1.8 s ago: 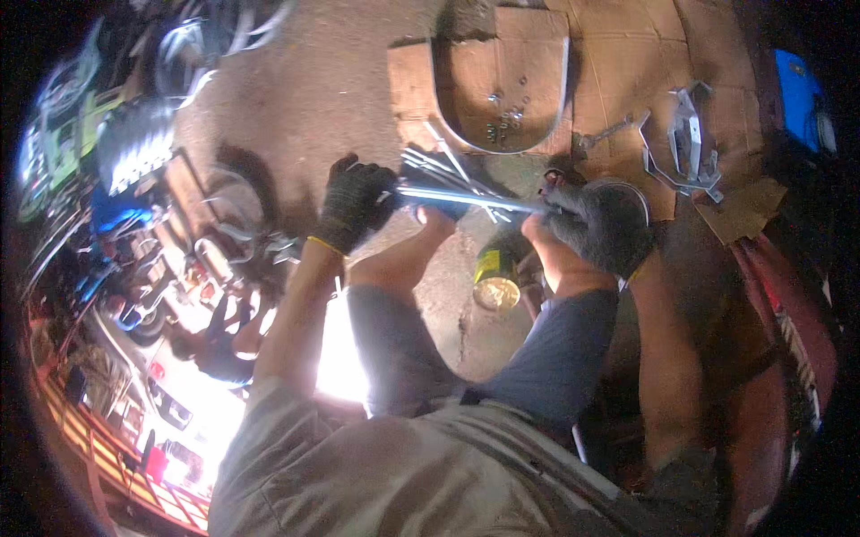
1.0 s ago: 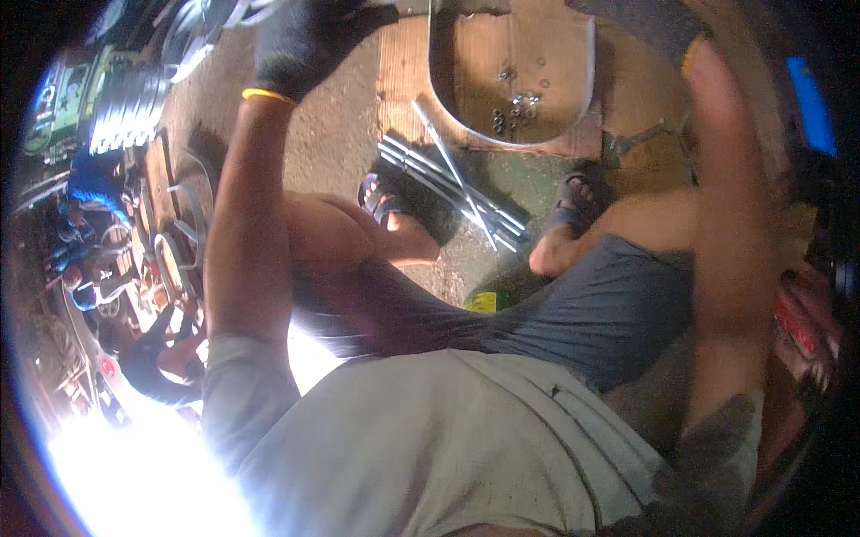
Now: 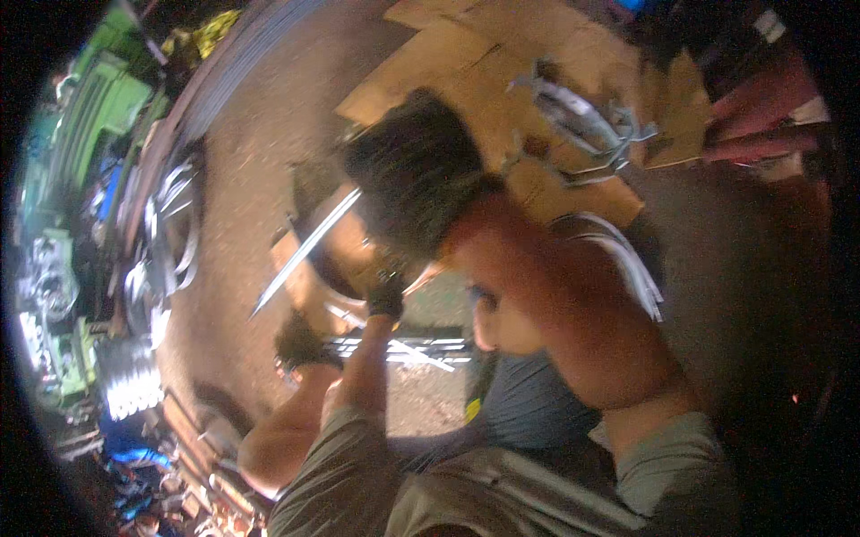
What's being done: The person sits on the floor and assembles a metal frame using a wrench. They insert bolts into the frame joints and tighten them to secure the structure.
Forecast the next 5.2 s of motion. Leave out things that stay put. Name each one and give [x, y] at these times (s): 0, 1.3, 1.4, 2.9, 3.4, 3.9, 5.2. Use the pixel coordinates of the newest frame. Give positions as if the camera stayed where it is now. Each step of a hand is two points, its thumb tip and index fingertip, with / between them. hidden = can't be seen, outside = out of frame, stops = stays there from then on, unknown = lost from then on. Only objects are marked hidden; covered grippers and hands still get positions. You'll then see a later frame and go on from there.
threaded metal rod: [336, 215] [289, 83] [282, 101] [378, 130] [373, 193] [389, 241] [419, 259]
U-shaped metal band: [376, 301] [397, 142] [392, 156] stops
left hand: [399, 290]/[397, 273] [362, 164]/[353, 151] [370, 170]/[357, 156] [435, 228]/[421, 234] [430, 294]/[434, 290] [351, 325]/[349, 325] [298, 328]/[296, 307]
right hand: [371, 188]/[372, 181] [398, 64]/[414, 48] [406, 65]/[421, 50] [472, 95]/[485, 84] [421, 157]/[429, 136] [375, 183]/[371, 156] [429, 215]/[429, 196]

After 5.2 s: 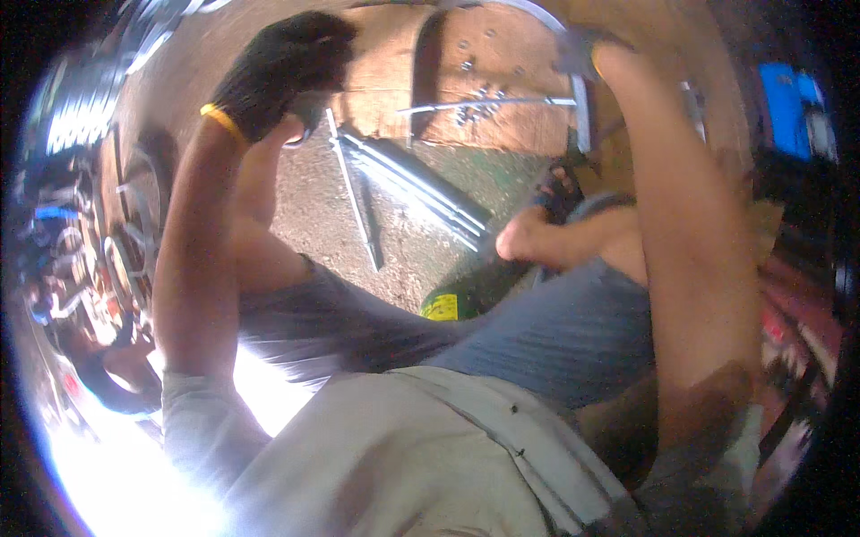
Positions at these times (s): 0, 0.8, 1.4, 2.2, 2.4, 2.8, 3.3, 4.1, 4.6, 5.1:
threaded metal rod: [494, 102] [486, 14] outside outside outside [464, 7] [293, 45] [332, 5] outside outside
left hand: [326, 71]/[343, 44] outside outside outside outside outside [225, 40]/[224, 27] [249, 26]/outside outside outside
right hand: [550, 74]/[555, 59] [499, 35]/[505, 33] [565, 21]/[580, 29] [566, 16]/[559, 2] [540, 15]/[534, 13] outside [511, 114]/[515, 104] [503, 57]/[509, 48] [547, 42]/[552, 39] outside

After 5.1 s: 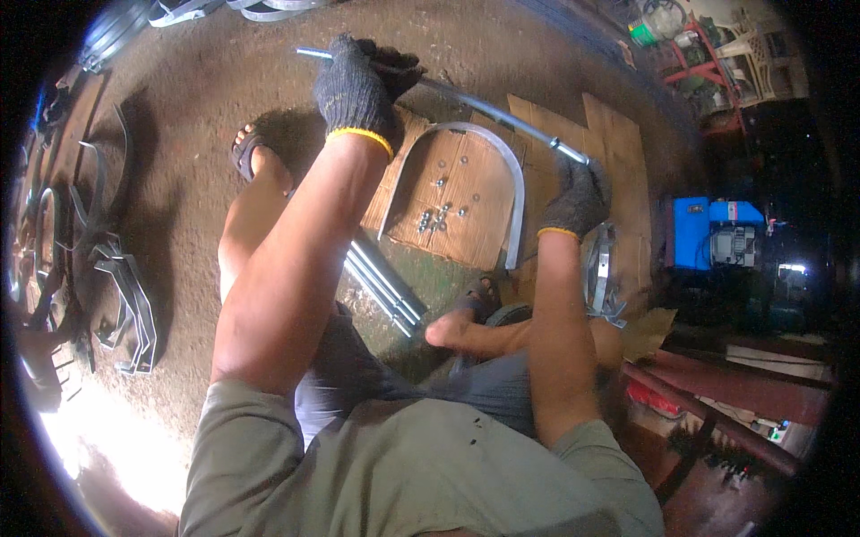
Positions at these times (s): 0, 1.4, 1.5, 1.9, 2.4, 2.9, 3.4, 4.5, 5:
threaded metal rod: [464, 98] [457, 246] [454, 268] [432, 265] [423, 256] [406, 254] [414, 260] stops
U-shaped metal band: [468, 128] [468, 128] [479, 148] [465, 136] [461, 130] [460, 134] [463, 133] [465, 130] [476, 134]
angled metal bracket: hidden hidden hidden hidden hidden hidden [592, 283] [592, 283] [567, 287]
angled metal bracket: hidden hidden hidden hidden hidden hidden [562, 289] [536, 312] [536, 312]
left hand: [368, 42]/[382, 42] [399, 247]/[396, 241] [388, 244]/[388, 245] [373, 243]/[372, 236] [365, 242]/[365, 230] [343, 238]/[340, 237] [353, 234]/[340, 221] [353, 237]/[344, 228] [369, 246]/[365, 238]
right hand: [581, 162]/[584, 157] [540, 251]/[531, 250] [520, 282]/[509, 278] [509, 294]/[501, 291] [493, 267]/[483, 269] [456, 261]/[452, 267] [552, 293]/[553, 295] [587, 295]/[596, 300] [566, 304]/[567, 301]

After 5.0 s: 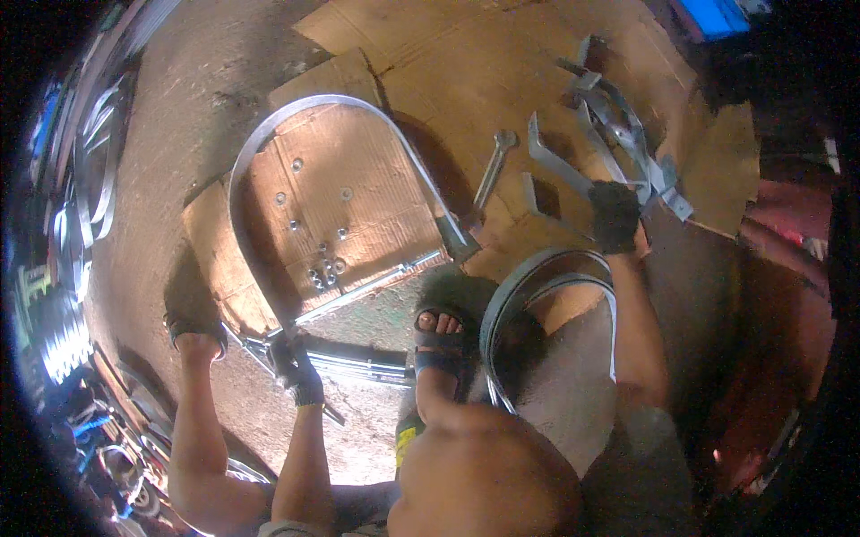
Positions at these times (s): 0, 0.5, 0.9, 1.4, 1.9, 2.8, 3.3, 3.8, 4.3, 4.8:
angled metal bracket: [580, 185] [541, 298] [422, 371] [366, 368] [382, 355] [387, 346] [376, 341] [373, 347] [366, 355] [384, 353]
left hand: [297, 340]/[292, 332] [403, 331]/[376, 301] [337, 342]/[332, 331] [305, 351]/[307, 346] [325, 334]/[324, 328] [326, 339]/[318, 332] [344, 348]/[313, 358] [290, 345]/[274, 342] [283, 326]/[284, 318] [293, 324]/[279, 317]
right hand: [597, 203]/[597, 196] [561, 296]/[567, 291] [502, 274]/[503, 270] [409, 250]/[397, 260] [427, 243]/[426, 238] [432, 248]/[438, 220] [417, 237]/[426, 219] [428, 256]/[433, 236] [421, 259]/[440, 239] [449, 266]/[464, 250]

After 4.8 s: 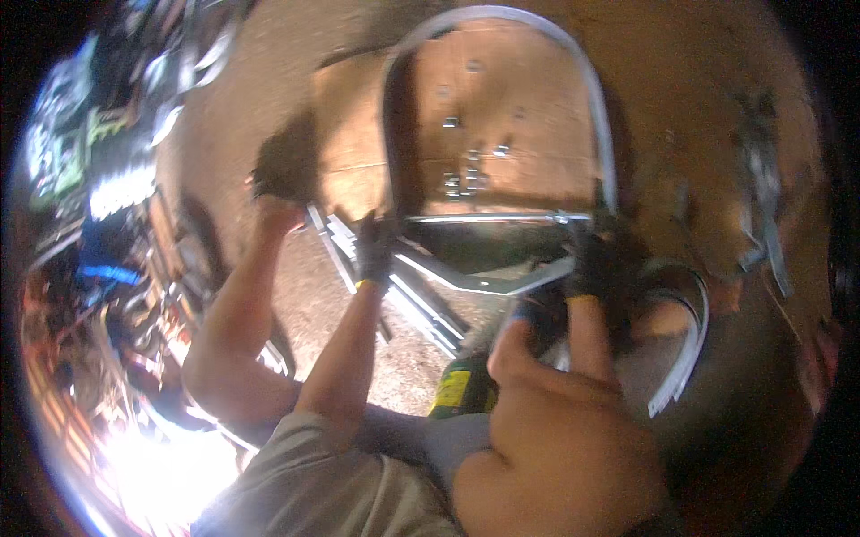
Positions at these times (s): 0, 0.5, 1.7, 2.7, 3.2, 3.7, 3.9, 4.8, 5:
angled metal bracket: [486, 286] [500, 287] [495, 285] [504, 290] stops
left hand: [396, 220]/[381, 208] [398, 225]/[384, 210] [404, 226]/[382, 208] [558, 207]/[555, 201] [553, 210]/[550, 204] [551, 212]/[550, 208] [553, 213]/[551, 210] [557, 218]/[550, 213] [560, 220]/[548, 210]
right hand: [574, 228]/[592, 220] [592, 236]/[611, 219] [591, 233]/[601, 222] [582, 242]/[603, 218] [587, 241]/[610, 210] [591, 237]/[614, 208] [590, 244]/[611, 211] [596, 234]/[617, 212] [589, 242]/[606, 216]

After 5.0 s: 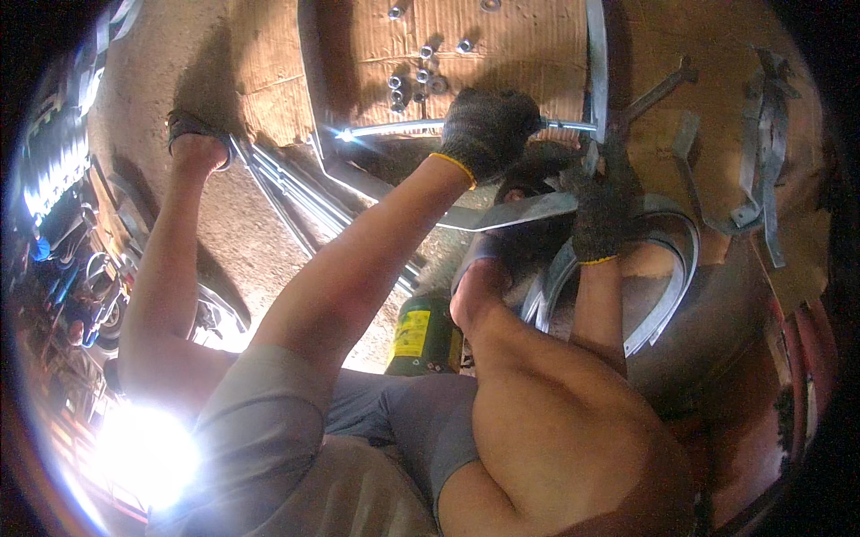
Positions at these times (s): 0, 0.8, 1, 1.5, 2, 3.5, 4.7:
left hand: [537, 136]/[521, 124] [526, 121]/[525, 114] [522, 123]/[524, 115] [532, 132]/[527, 126] [521, 123]/[511, 108] [335, 148]/[339, 139] [323, 137]/[328, 138]
right hand: [573, 166]/[594, 138] [561, 179]/[593, 133] [559, 179]/[591, 132] [560, 180]/[592, 134] [576, 171]/[604, 143] [582, 176]/[595, 153] [568, 166]/[584, 141]

